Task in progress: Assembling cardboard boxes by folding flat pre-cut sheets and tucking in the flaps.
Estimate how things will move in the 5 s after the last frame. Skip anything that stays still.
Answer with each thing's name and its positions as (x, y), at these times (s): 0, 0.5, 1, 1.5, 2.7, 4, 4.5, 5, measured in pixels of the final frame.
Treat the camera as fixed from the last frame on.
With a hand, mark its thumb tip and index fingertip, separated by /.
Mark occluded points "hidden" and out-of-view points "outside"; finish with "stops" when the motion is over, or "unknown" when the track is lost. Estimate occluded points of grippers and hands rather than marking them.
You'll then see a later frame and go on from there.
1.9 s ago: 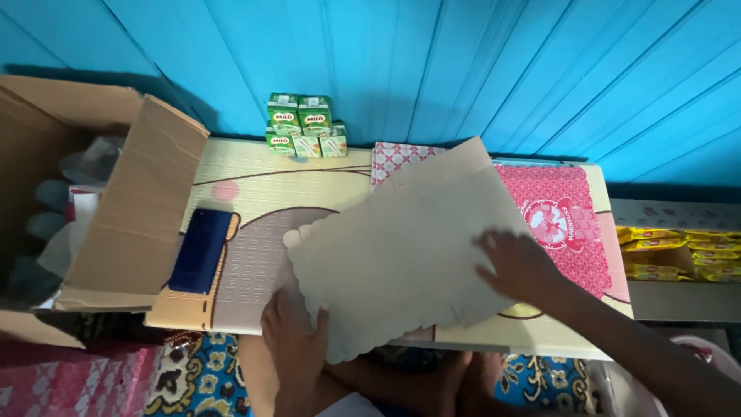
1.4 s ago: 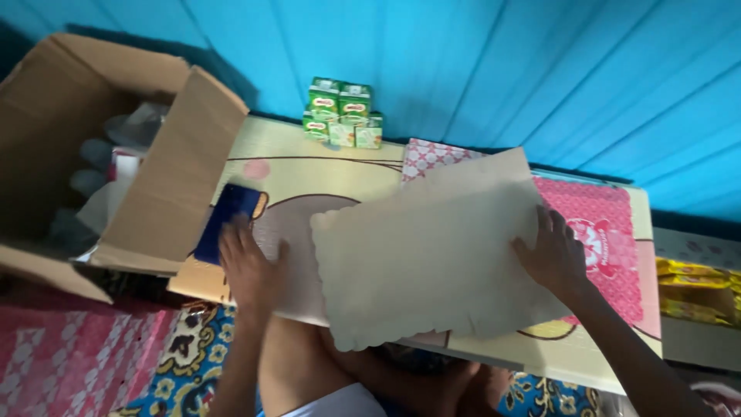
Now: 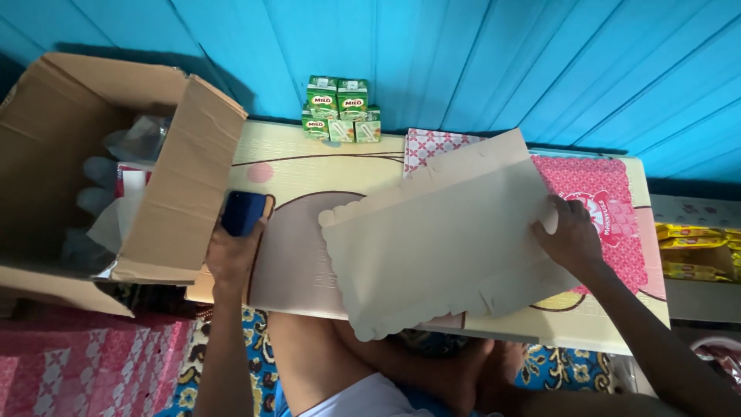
pre-cut cardboard box sheet with scalloped edge: (446, 237) (446, 238) (446, 239) (467, 233) (422, 246) (474, 251) (472, 257) (477, 253)
left hand: (266, 220)/(230, 218) (263, 222)/(233, 217) (268, 221)/(229, 198) (431, 286)/(418, 248) (445, 289)/(426, 248) (462, 279)/(462, 239) (483, 279)/(474, 245) (500, 290)/(488, 255)
right hand: (538, 226)/(552, 199) (537, 227)/(552, 201) (539, 229)/(554, 202) (560, 223)/(565, 204) (464, 273)/(445, 243) (535, 225)/(510, 209) (540, 249)/(511, 228) (564, 240)/(532, 226)

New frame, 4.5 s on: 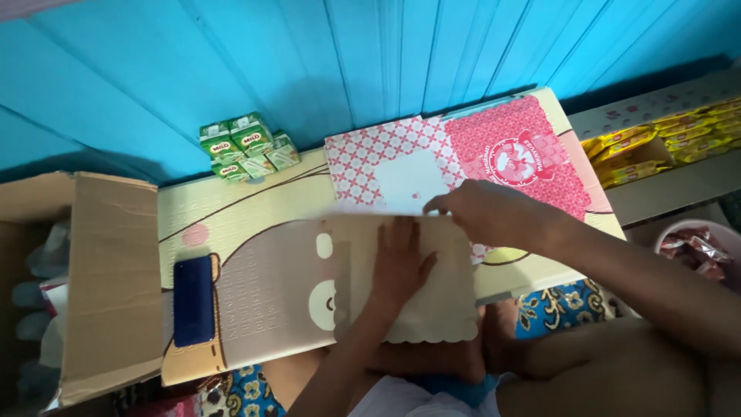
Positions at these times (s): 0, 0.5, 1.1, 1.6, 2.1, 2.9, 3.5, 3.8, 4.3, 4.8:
pre-cut cardboard box sheet with scalloped edge: (403, 246) (405, 240) (401, 249) (405, 250) (396, 253) (402, 255) (400, 257) (402, 256) (393, 261) (388, 260)
left hand: (435, 256)/(417, 226) (455, 260)/(434, 231) (474, 261)/(456, 229) (409, 252)/(383, 224) (411, 252)/(386, 230) (427, 251)/(422, 232) (448, 256)/(443, 242) (450, 256)/(447, 247) (450, 262)/(448, 242) (428, 363)/(411, 322)
right hand: (460, 216)/(430, 204) (476, 199)/(447, 196) (475, 217)/(458, 221) (448, 213)/(433, 208) (446, 234)/(430, 233) (469, 215)/(447, 212) (465, 239)/(456, 243) (459, 236)/(451, 232) (453, 261)/(437, 243) (439, 230)/(415, 195)

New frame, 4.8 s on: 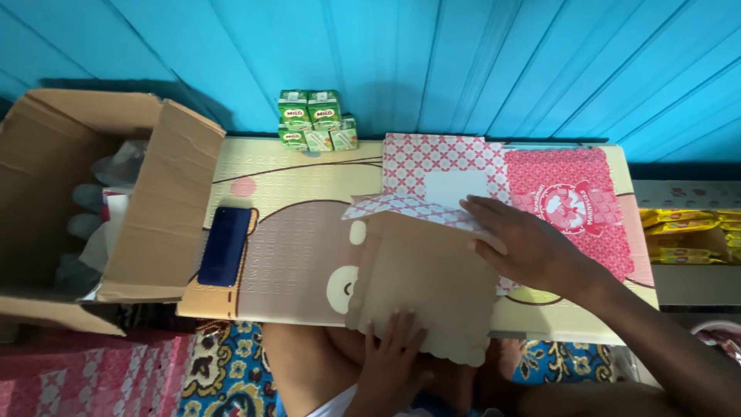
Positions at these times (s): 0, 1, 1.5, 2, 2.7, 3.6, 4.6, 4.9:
pre-cut cardboard box sheet with scalloped edge: (423, 261) (433, 249) (439, 251) (423, 250) (420, 275) stops
left hand: (427, 372)/(422, 328) (257, 353)/(246, 339) unknown
right hand: (482, 246)/(468, 207) (534, 237)/(539, 231) (529, 246)/(551, 242) (521, 282)/(525, 262) (495, 392)/(512, 354) outside outside outside

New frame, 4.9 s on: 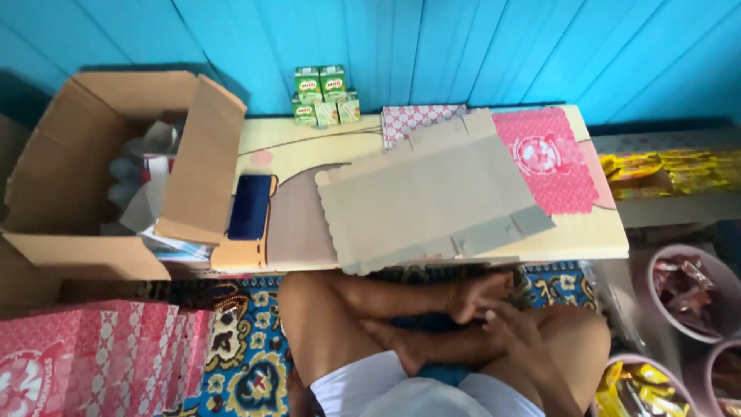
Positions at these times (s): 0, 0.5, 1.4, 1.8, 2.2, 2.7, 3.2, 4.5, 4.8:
pre-cut cardboard box sheet with scalloped edge: (428, 193) (428, 193) (459, 196) (465, 189) (450, 163) (450, 162) (457, 165) (456, 151) (455, 148)
left hand: (464, 300)/(472, 306) (308, 322)/(305, 312) (371, 214)/(367, 207) (402, 111)/(396, 109) (381, 157)/(382, 139) (358, 267)/(358, 258) (396, 249)/(382, 233) (431, 212)/(407, 198) (431, 211)/(406, 197)
right hand: (495, 318)/(480, 301) (555, 232)/(558, 218) (561, 270)/(553, 253) (461, 307)/(461, 285) (411, 276)/(409, 249) (505, 299)/(504, 285) (512, 267)/(524, 249) (495, 223)/(511, 210) (498, 218)/(510, 207)

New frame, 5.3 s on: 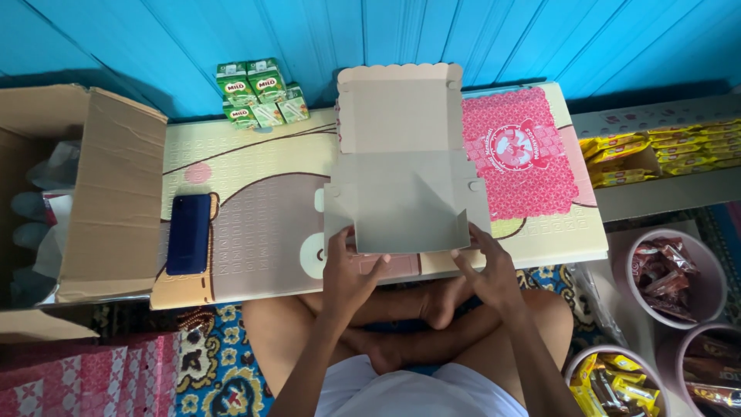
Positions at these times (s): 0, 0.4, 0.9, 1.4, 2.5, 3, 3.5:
left hand: (391, 255)/(351, 226) (401, 251)/(355, 224) (402, 249)/(357, 224) (363, 263)/(355, 214) (361, 263)/(354, 213) (371, 260)/(350, 217) (381, 253)/(351, 221)
right hand: (452, 254)/(471, 226) (436, 254)/(470, 220) (437, 248)/(471, 219) (458, 267)/(473, 209) (465, 254)/(472, 207) (447, 260)/(470, 212) (436, 242)/(465, 210)

